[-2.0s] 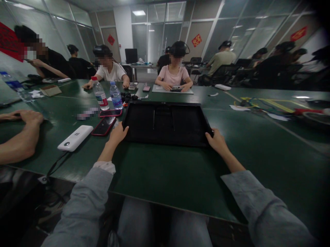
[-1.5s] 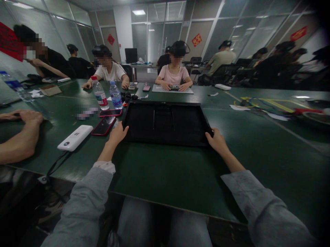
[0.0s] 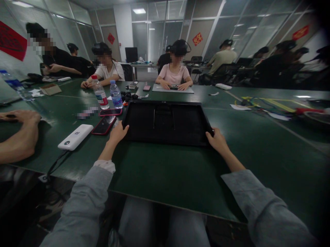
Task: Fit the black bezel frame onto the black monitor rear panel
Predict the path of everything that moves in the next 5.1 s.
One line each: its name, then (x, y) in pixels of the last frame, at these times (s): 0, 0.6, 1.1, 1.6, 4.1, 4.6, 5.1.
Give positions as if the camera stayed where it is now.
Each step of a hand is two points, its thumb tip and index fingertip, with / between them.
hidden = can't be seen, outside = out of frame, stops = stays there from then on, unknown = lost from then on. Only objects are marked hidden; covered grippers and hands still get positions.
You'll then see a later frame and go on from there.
black monitor bezel frame: (166, 123) (166, 122) (168, 119) (166, 122) (265, 106) (185, 106) (170, 110)
black monitor rear panel: (166, 123) (166, 123) (166, 123) (166, 123) (287, 133) stops
left hand: (128, 126)/(122, 121) (125, 121)/(123, 123) (126, 122)/(124, 124) (125, 124)/(124, 124) (128, 122)/(130, 123) (131, 120)/(124, 113) (128, 117)/(129, 124)
right hand: (207, 133)/(210, 128) (209, 130)/(208, 127) (213, 130)/(212, 125) (207, 130)/(207, 127) (260, 134)/(292, 124) (236, 130)/(250, 120) (209, 128)/(209, 128)

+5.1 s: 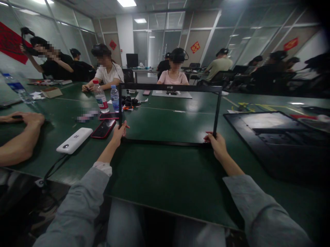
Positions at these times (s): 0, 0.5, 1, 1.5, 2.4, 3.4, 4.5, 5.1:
black monitor bezel frame: (169, 115) (171, 114) (172, 117) (172, 116) (171, 115) (169, 113) (164, 129) (164, 129)
left hand: (128, 121)/(129, 128) (122, 118)/(125, 127) (125, 121)/(124, 128) (126, 123)/(126, 129) (126, 123)/(127, 128) (125, 122)/(123, 124) (125, 130)/(123, 128) (124, 129)/(124, 129)
right hand: (208, 133)/(208, 133) (210, 130)/(210, 133) (212, 131)/(208, 137) (212, 131)/(208, 137) (212, 130)/(207, 136) (206, 134)/(210, 134) (204, 140)/(205, 137) (204, 138)/(205, 135)

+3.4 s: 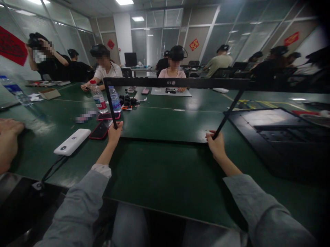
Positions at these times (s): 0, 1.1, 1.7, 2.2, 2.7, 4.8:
black monitor bezel frame: (168, 112) (163, 129) (163, 128) (163, 128) (163, 127) (164, 91)
left hand: (123, 122)/(121, 124) (123, 130)/(121, 128) (122, 129)/(122, 129) (123, 129)/(123, 130) (124, 130)/(124, 127) (131, 126)/(129, 125)
right hand: (205, 132)/(209, 132) (204, 139)/(204, 136) stops

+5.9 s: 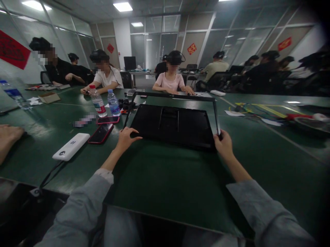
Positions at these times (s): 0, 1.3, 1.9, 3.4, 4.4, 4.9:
black monitor bezel frame: (173, 118) (165, 128) stops
black monitor rear panel: (171, 126) (165, 129) stops
left hand: (141, 138)/(138, 134) (126, 133)/(124, 130) (126, 132)/(124, 128) (125, 131)/(121, 130) stops

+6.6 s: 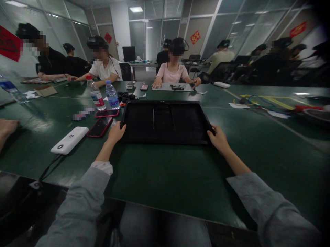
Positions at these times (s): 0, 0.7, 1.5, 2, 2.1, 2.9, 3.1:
right hand: (208, 131)/(209, 125) (208, 131)/(209, 126) (211, 138)/(212, 133) (211, 136)/(213, 131) (211, 136)/(213, 132) stops

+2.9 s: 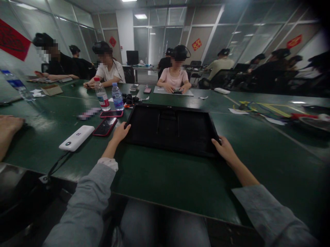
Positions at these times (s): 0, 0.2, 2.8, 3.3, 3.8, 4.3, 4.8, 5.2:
black monitor bezel frame: (171, 129) (171, 129) (265, 133) (263, 111) (214, 108) (202, 113) (197, 114) (197, 114)
black monitor rear panel: (170, 130) (170, 130) (261, 131) stops
left hand: (130, 125)/(127, 123) (130, 125)/(127, 123) (126, 124)/(128, 124) (127, 124)/(128, 124) (126, 122)/(127, 121) (132, 119)/(138, 125) (125, 118)/(128, 119) (125, 116)/(130, 117)
right hand: (211, 139)/(213, 136) (212, 139)/(213, 137) (285, 158)/(329, 176) (274, 143)/(311, 135) (242, 136)/(269, 128) (237, 136)/(261, 126) (236, 138)/(266, 128) (231, 138)/(260, 128)

